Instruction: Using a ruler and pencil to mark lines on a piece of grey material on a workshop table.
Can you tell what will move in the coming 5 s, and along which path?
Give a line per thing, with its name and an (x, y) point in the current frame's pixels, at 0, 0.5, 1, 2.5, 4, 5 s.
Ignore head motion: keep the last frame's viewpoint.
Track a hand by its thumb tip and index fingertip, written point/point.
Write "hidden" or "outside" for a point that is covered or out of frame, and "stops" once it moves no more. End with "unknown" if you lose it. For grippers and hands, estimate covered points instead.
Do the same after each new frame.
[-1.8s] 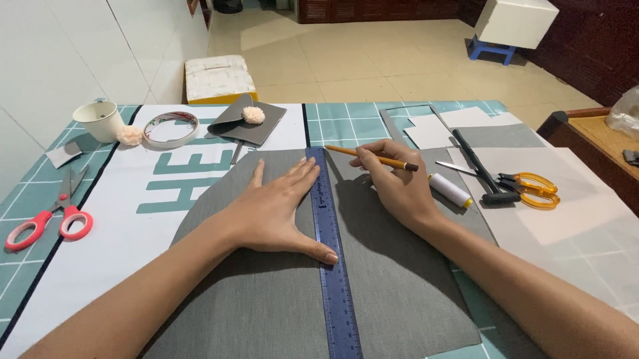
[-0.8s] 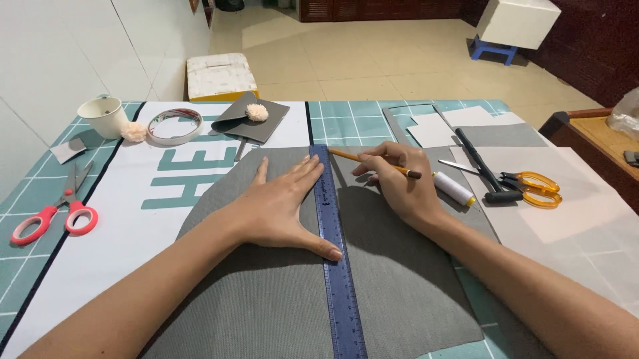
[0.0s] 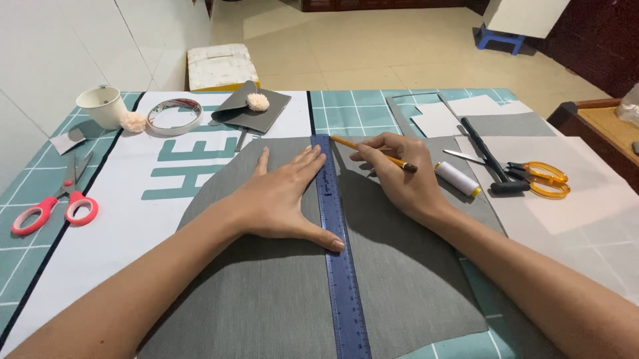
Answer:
yellow pencil: (372, 153) (371, 154) (370, 155) hidden (431, 274) (450, 197)

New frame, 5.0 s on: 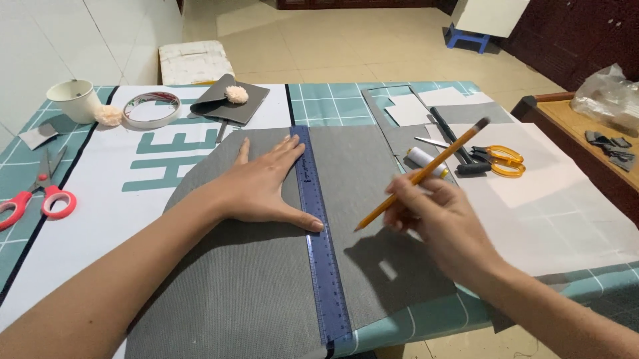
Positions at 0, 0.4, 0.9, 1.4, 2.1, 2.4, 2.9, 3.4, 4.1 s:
yellow pencil: (421, 176) (385, 130) (353, 134) (353, 133) (348, 136) (354, 132) (352, 134) (350, 136) (343, 141)
right hand: (399, 181)/(386, 191) (352, 117)/(348, 122) (335, 126)/(332, 127) (337, 125)/(331, 128) (331, 128)/(327, 132) (336, 120)/(331, 125) (336, 123)/(331, 127) (335, 127)/(330, 131) (329, 130)/(326, 134)

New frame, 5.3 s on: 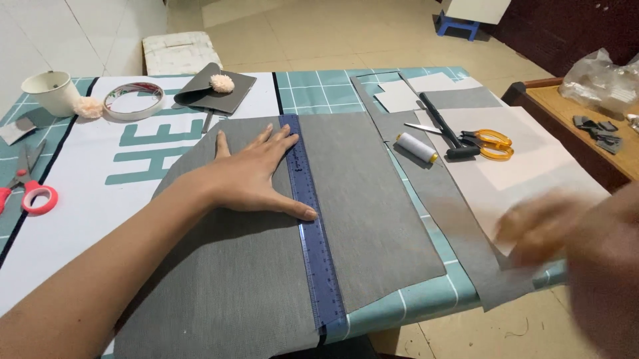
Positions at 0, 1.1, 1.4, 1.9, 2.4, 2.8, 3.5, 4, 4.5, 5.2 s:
yellow pencil: (534, 244) (434, 146) (429, 147) (428, 147) (424, 148) (425, 148) (424, 147) (423, 146) (426, 150) (429, 146)
blue plastic ruler: (309, 213) (265, 205) (265, 205) (265, 205) (265, 205) (265, 205) (265, 205) (265, 205) (269, 225) (296, 273)
large grey fabric sheet: (280, 213) (283, 208) (285, 207) (283, 208) (254, 212) (255, 213) (265, 215) (257, 220) (265, 222) (266, 229)
left hand: (314, 215)/(297, 133) (252, 157)/(229, 122) (247, 166)/(216, 122) (223, 149)/(211, 111) (177, 153)/(182, 127) (172, 153)/(178, 138) (133, 205)/(116, 158) (138, 237)/(70, 161) (295, 259)/(325, 189) (310, 146)/(295, 124)
right hand: (512, 234)/(497, 246) (403, 131)/(396, 118) (402, 141)/(392, 122) (402, 142)/(392, 122) (396, 143)/(387, 128) (396, 144)/(388, 128) (399, 140)/(388, 129) (399, 140)/(387, 127) (400, 141)/(387, 130) (405, 140)/(392, 123)

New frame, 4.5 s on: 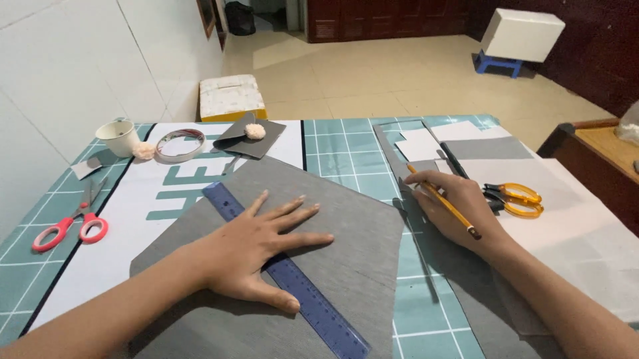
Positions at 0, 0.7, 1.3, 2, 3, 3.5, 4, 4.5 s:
yellow pencil: (443, 201) (446, 198) (446, 199) (444, 200) (444, 200) (426, 218) (418, 225) (413, 241)
blue plastic ruler: (280, 267) (298, 322) stops
large grey fabric sheet: (275, 264) (279, 269) (297, 274) (296, 305) (295, 300) (291, 302) (273, 300) (274, 297)
left hand: (296, 308)/(334, 237) (325, 192)/(314, 169) (302, 193)/(272, 201) (301, 218)/(263, 231) (299, 218)/(261, 224) (298, 216)/(260, 225) (282, 215)/(246, 224) (281, 221)/(234, 222)
right hand: (416, 190)/(404, 179) (421, 190)/(409, 172) (421, 190)/(408, 173) (419, 188)/(404, 173) (417, 189)/(404, 174) (407, 198)/(384, 187) (385, 235)/(372, 199) (379, 253)/(363, 220)

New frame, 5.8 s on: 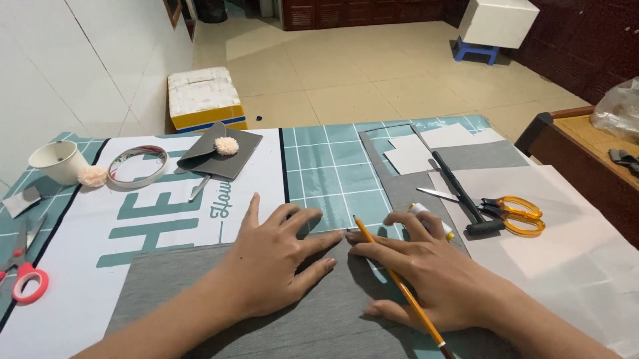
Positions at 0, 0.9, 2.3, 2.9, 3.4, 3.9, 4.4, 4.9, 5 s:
yellow pencil: (401, 285) (417, 278) (416, 281) (417, 287) (406, 279) (406, 281) (409, 282) (412, 279) (412, 274)
blue plastic ruler: outside outside outside outside outside outside outside (255, 357) (275, 341)
large grey fabric sheet: (255, 323) (269, 326) (270, 327) (269, 326) stops
left hand: (333, 263)/(342, 233) (320, 229)/(308, 245) (316, 231)/(299, 246) (317, 234)/(302, 243) (263, 246)/(246, 260) (263, 248)/(245, 257) (265, 248)/(249, 234) outside outside
right hand: (366, 312)/(347, 251) (381, 309)/(360, 241) (381, 314)/(360, 248) (381, 318)/(358, 250) (378, 322)/(360, 247) (377, 321)/(358, 247) (389, 350)/(361, 249) (403, 358)/(364, 236) outside/(366, 233)

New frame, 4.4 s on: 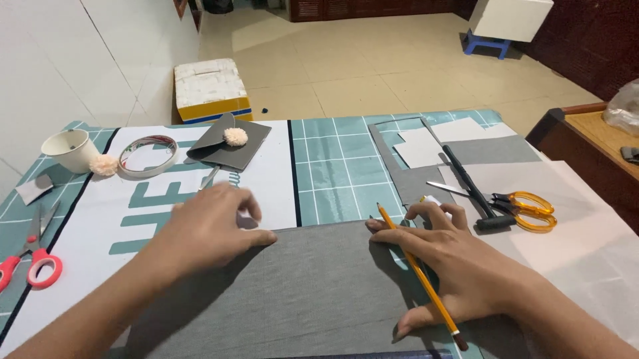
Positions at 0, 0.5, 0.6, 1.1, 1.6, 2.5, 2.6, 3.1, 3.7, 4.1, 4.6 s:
blue plastic ruler: (359, 356) (271, 345) (291, 330) (321, 287) (321, 287) (321, 287) (321, 287) (321, 287) (321, 287) (290, 299) (366, 282)
left hand: (275, 238)/(259, 224) outside outside/(350, 357) (356, 352)/(340, 262) (358, 219)/(346, 224) (353, 218)/(352, 229) (352, 219)/(351, 228) (346, 217)/(346, 228) (371, 248)/(368, 222) (319, 318)/(277, 238) (371, 321)/(352, 214)
right hand: (398, 340)/(372, 241) (412, 349)/(374, 227) (413, 350)/(377, 224) (408, 347)/(372, 235) (406, 349)/(374, 238) (402, 344)/(374, 235) (403, 344)/(374, 234) (401, 342)/(372, 233) (402, 344)/(375, 242) (402, 347)/(375, 245) (401, 341)/(375, 243)

